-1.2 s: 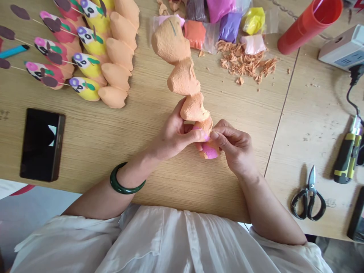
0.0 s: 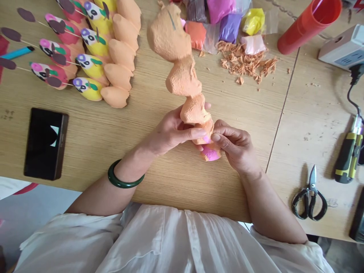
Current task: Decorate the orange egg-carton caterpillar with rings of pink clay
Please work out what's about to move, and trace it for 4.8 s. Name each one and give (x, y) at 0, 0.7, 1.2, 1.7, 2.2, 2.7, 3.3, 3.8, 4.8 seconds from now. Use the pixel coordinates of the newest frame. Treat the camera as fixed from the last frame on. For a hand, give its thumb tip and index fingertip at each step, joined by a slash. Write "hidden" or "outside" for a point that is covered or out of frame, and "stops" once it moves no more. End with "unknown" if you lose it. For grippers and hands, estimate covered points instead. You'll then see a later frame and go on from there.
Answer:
orange egg-carton caterpillar with pink rings: (193, 105) (193, 101) (195, 101) (195, 101) (195, 102) (194, 104) (201, 103) (202, 106) (199, 105)
left hand: (208, 134)/(211, 108) (215, 142)/(206, 116) (212, 142)/(208, 101) (215, 137)/(207, 105) (214, 130)/(204, 103) (216, 127)/(206, 105) (216, 127)/(211, 119) (215, 134)/(207, 131) (211, 119)/(211, 130)
right hand: (211, 134)/(207, 142) (209, 133)/(210, 145) (210, 132)/(208, 141) (211, 130)/(209, 142) (210, 133)/(209, 141) (209, 134)/(209, 142) (215, 133)/(212, 140) (222, 128)/(213, 147) (221, 133)/(215, 142)

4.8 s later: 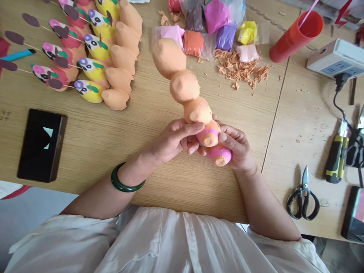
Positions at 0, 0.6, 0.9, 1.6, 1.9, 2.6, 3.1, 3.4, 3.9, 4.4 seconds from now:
orange egg-carton caterpillar with pink rings: (196, 108) (205, 108) (200, 108) (194, 110) (214, 100) (205, 104) (197, 108) (196, 107) (195, 107) (204, 107)
left hand: (208, 122)/(208, 132) (211, 141)/(209, 148) (212, 139)/(204, 147) (215, 137)/(203, 142) (211, 136)/(214, 136) (209, 136)/(205, 143) (207, 130)/(200, 143) (207, 130)/(196, 140) (208, 128)/(196, 136) (215, 138)/(215, 121)
right hand: (217, 134)/(212, 143) (225, 132)/(216, 140) (221, 133)/(210, 146) (212, 133)/(208, 145) (229, 120)/(220, 131) (222, 125)/(210, 136) (218, 127)/(212, 144) (219, 126)/(211, 145) (212, 133)/(209, 145) (226, 120)/(214, 136)

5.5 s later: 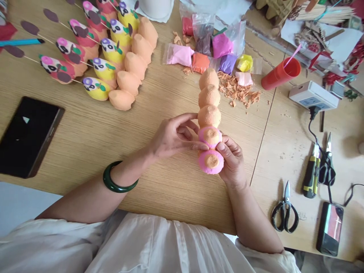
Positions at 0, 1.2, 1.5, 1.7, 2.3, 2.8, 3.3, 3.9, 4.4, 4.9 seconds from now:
small piece of pink clay: hidden hidden hidden hidden (223, 143) (225, 143) (225, 148) (218, 147) (212, 146) (213, 146)
left hand: (211, 151)/(201, 125) (206, 150)/(208, 133) (208, 149)/(208, 133) (207, 144)/(208, 129) (207, 143)/(203, 129) (203, 134)/(204, 122) (208, 142)/(212, 135) (213, 148)/(212, 147) (208, 143)/(217, 137) (211, 147)/(218, 141)
right hand: (218, 142)/(217, 150) (205, 147)/(205, 154) (204, 147)/(203, 154) (206, 142)/(203, 143) (238, 137)/(231, 125) (264, 132)/(231, 121) (273, 137)/(231, 124) (243, 149)/(217, 132) (218, 146)/(209, 147) (219, 146)/(210, 154)

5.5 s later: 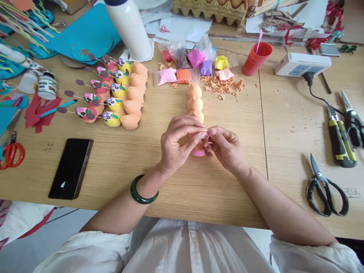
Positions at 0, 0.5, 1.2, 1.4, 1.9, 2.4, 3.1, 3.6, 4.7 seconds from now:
left hand: (205, 133)/(207, 132) (205, 132)/(207, 134) (207, 134)/(209, 127) (203, 131)/(209, 131) (206, 132)/(208, 129) (207, 133)/(209, 128) (205, 133)/(209, 129) (200, 128)/(200, 127) (183, 132)/(177, 118)
right hand: (208, 128)/(207, 142) (208, 128)/(207, 143) (207, 129)/(206, 136) (208, 128)/(207, 139) (207, 129)/(207, 138) (208, 129)/(206, 137) (208, 129)/(207, 138) (213, 122)/(214, 129) (208, 123)/(210, 133)

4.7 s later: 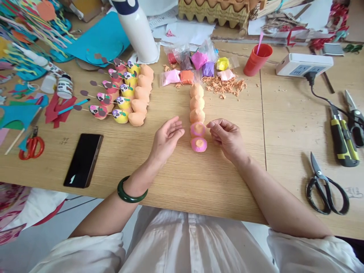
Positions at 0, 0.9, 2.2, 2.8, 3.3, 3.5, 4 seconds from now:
orange egg-carton caterpillar with pink rings: (197, 117) (197, 104) (197, 106) (194, 106) (196, 104) stops
left hand: (185, 128)/(180, 116) (199, 125)/(194, 110) (204, 127)/(200, 116) (204, 126)/(201, 116) (202, 123)/(199, 114) (201, 121)/(202, 114) (202, 123)/(202, 115)
right hand: (208, 119)/(210, 129) (212, 121)/(214, 124) (206, 135)/(203, 131) (208, 133)/(206, 128) (218, 118)/(217, 124) (210, 118)/(212, 131) (207, 120)/(219, 133)

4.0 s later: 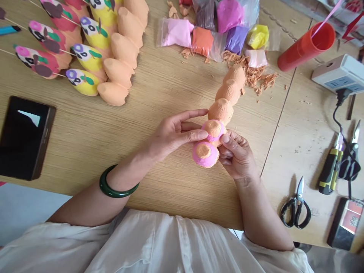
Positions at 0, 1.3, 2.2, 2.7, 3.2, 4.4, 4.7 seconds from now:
left hand: (212, 133)/(210, 112) (217, 135)/(209, 123) (218, 139)/(209, 125) (212, 140)/(202, 130) (213, 138)/(203, 130) (215, 140)/(216, 120) (214, 141)/(217, 122)
right hand: (220, 134)/(226, 145) (210, 136)/(219, 146) (224, 131)/(224, 151) (215, 134)/(218, 156) (214, 135)/(217, 155) (223, 132)/(227, 153) (224, 133)/(227, 156)

